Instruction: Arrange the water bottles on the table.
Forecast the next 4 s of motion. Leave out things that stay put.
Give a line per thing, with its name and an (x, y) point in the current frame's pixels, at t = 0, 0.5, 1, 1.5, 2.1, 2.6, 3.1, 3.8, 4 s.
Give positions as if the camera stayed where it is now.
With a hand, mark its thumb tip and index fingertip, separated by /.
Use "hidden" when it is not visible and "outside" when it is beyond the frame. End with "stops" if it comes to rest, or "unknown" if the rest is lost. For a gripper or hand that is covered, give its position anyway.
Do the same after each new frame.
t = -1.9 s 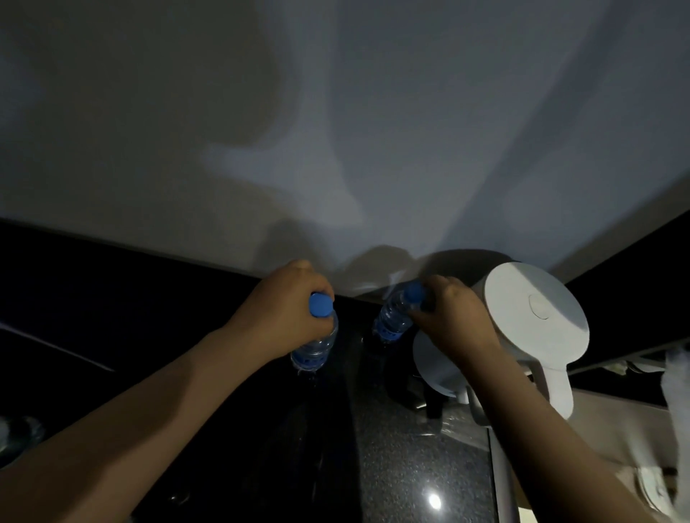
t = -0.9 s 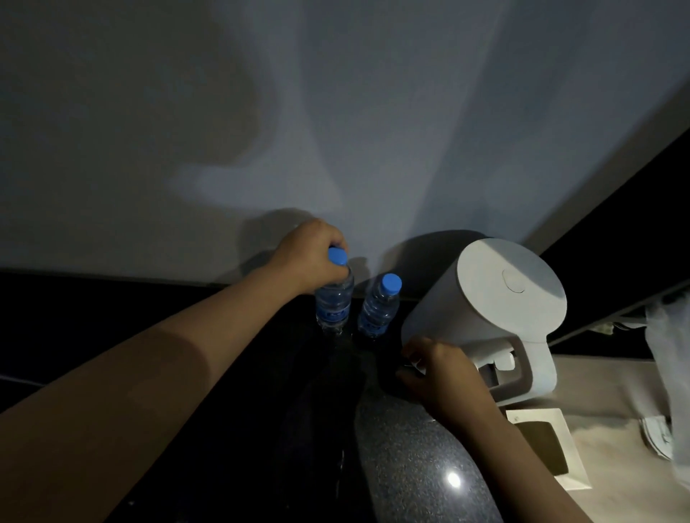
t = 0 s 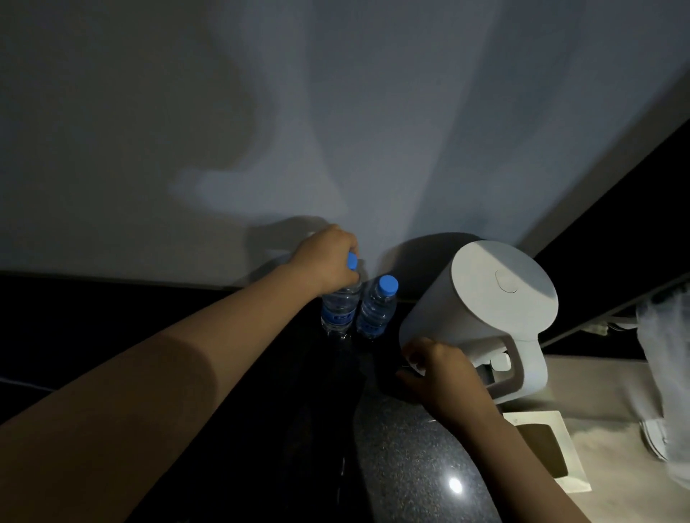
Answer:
left hand: (354, 274)/(354, 257) (319, 333)/(313, 307) (257, 473)/(252, 418) outside outside outside outside outside outside
right hand: (398, 369)/(399, 351) (401, 387)/(403, 363) (354, 450)/(345, 413) outside outside outside outside outside outside

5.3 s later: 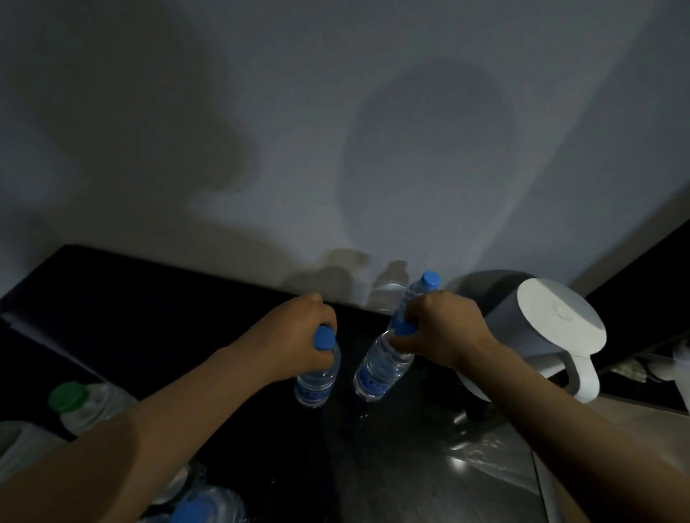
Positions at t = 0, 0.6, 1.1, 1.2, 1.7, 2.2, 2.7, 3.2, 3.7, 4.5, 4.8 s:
blue-capped water bottle: (384, 362) (380, 299) (377, 298) (377, 299) (379, 299) stops
blue-capped water bottle: (317, 370) (314, 342) (319, 334) (320, 332) (319, 331) (328, 315) (348, 288) stops
left hand: (330, 353)/(332, 338) (324, 322)/(325, 311) (328, 315)/(329, 302) (328, 314)/(330, 302) (329, 311)/(330, 300) (338, 294)/(341, 283) (358, 267)/(360, 259) (359, 274)/(361, 265) (361, 273)/(364, 266) (364, 298)/(373, 277) (358, 361)/(357, 330)
right hand: (389, 332)/(409, 325) (385, 264)/(401, 263) (381, 266)/(396, 264) (381, 268)/(395, 265) (381, 267)/(397, 265) (385, 268)/(398, 255) (391, 340)/(395, 330) (389, 348)/(393, 330) (394, 357)/(399, 342) (419, 370)/(420, 352) (412, 389)/(409, 365)

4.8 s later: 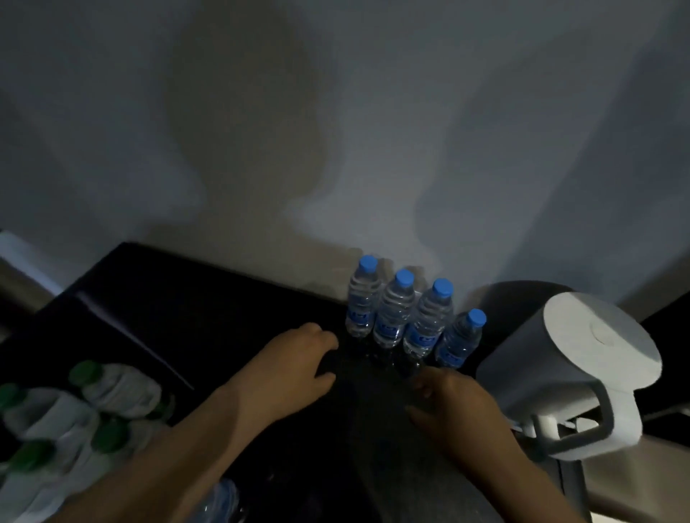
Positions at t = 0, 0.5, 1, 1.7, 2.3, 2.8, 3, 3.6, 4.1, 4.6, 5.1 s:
blue-capped water bottle: (219, 502) (219, 502) (219, 502) (208, 497) (231, 495) (284, 458) (323, 457) (357, 424) (316, 360) (307, 292) (324, 280)
blue-capped water bottle: hidden outside outside outside outside outside (181, 517) (227, 444) (213, 354) (216, 306) (241, 288)
left hand: (343, 370)/(348, 338) (241, 479)/(239, 426) outside outside outside outside/(128, 520) (165, 513)/(166, 481) (212, 423)/(217, 397) (201, 336)/(212, 318) (205, 290)/(216, 280) (236, 269)/(247, 261)
right hand: (401, 406)/(402, 380) (307, 444)/(305, 406) outside/(155, 476) outside/(139, 500) (165, 515)/(192, 491) (241, 465)/(279, 444) (293, 455)/(326, 441) (343, 402)/(373, 397) (302, 320)/(323, 313) (296, 258)/(316, 250) (318, 248)/(334, 243)

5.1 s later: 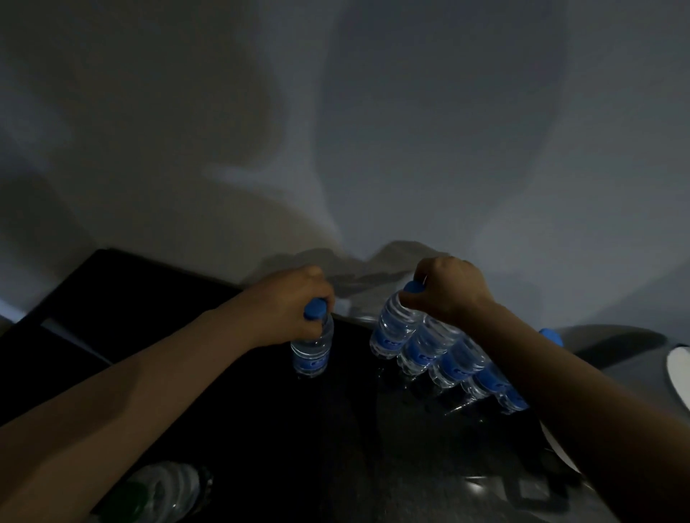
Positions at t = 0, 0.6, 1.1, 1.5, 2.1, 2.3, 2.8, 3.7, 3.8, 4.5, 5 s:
blue-capped water bottle: (312, 341) (323, 335) (333, 322) (343, 312) (347, 314) (348, 313) (347, 313) (351, 316) stops
left hand: (316, 324)/(329, 312) (329, 316)/(341, 305) (339, 306)/(349, 298) (354, 296)/(361, 287) (354, 294)/(365, 290) (355, 294)/(366, 289) (351, 287)/(366, 284) (362, 283)/(366, 280) (360, 282)/(364, 278) (367, 283)/(373, 277) (368, 283)/(374, 276)
right hand: (400, 288)/(416, 280) (399, 295)/(416, 291) (406, 288)/(421, 273) (421, 309)/(431, 292) (430, 321)/(438, 308) (431, 324)/(439, 311) (427, 328)/(435, 310) (451, 349)/(460, 322) (452, 350)/(461, 323) stops

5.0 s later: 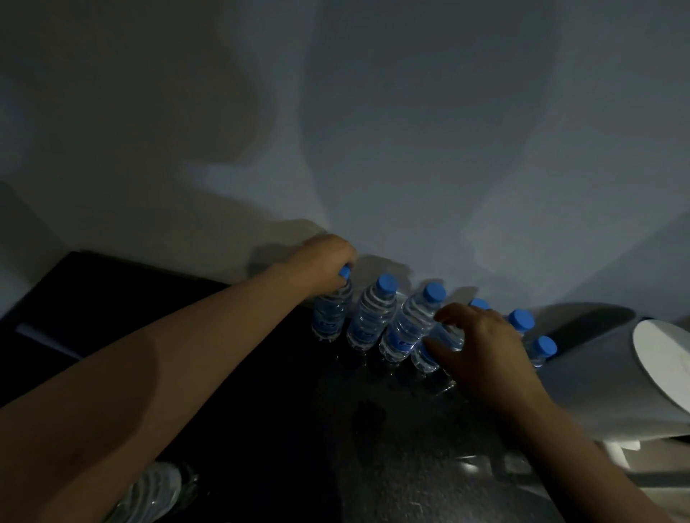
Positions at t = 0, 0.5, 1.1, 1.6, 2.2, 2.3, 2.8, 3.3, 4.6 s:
green-capped water bottle: hidden hidden outside outside outside outside outside outside (246, 519)
left hand: (341, 272)/(348, 266) (332, 270)/(342, 261) (328, 297)/(331, 281) (349, 427)/(361, 381) outside outside outside outside outside
right hand: (424, 339)/(432, 311) (418, 343)/(426, 314) (434, 385)/(440, 356) (458, 500)/(451, 445) outside outside outside outside outside

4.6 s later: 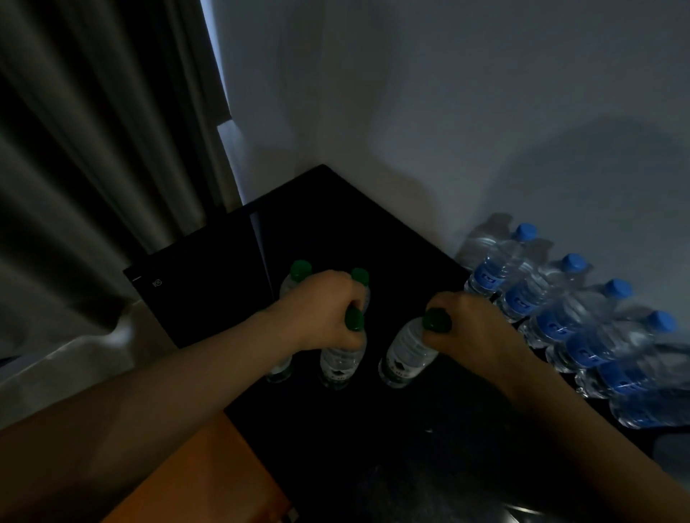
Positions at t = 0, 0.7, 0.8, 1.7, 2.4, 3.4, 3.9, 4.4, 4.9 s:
green-capped water bottle: (411, 349) (454, 264) (458, 258) (468, 246) (469, 244) stops
green-capped water bottle: (343, 354) (420, 273) (421, 265) (429, 235) (437, 223) (445, 227) stops
left hand: (362, 336)/(353, 317) (435, 261)/(429, 245) (435, 253)/(431, 238) (443, 220)/(439, 207) (455, 203)/(452, 189) (460, 212)/(463, 197) (455, 202)/(459, 183) (408, 236)/(415, 221) (293, 299)/(300, 278)
right hand: (426, 332)/(430, 325) (473, 233)/(478, 226) (476, 226)/(479, 219) (484, 219)/(487, 213) (484, 220)/(488, 213) (485, 220)/(488, 216) (491, 211)/(497, 195) (459, 253)/(458, 241) (377, 308)/(378, 276)

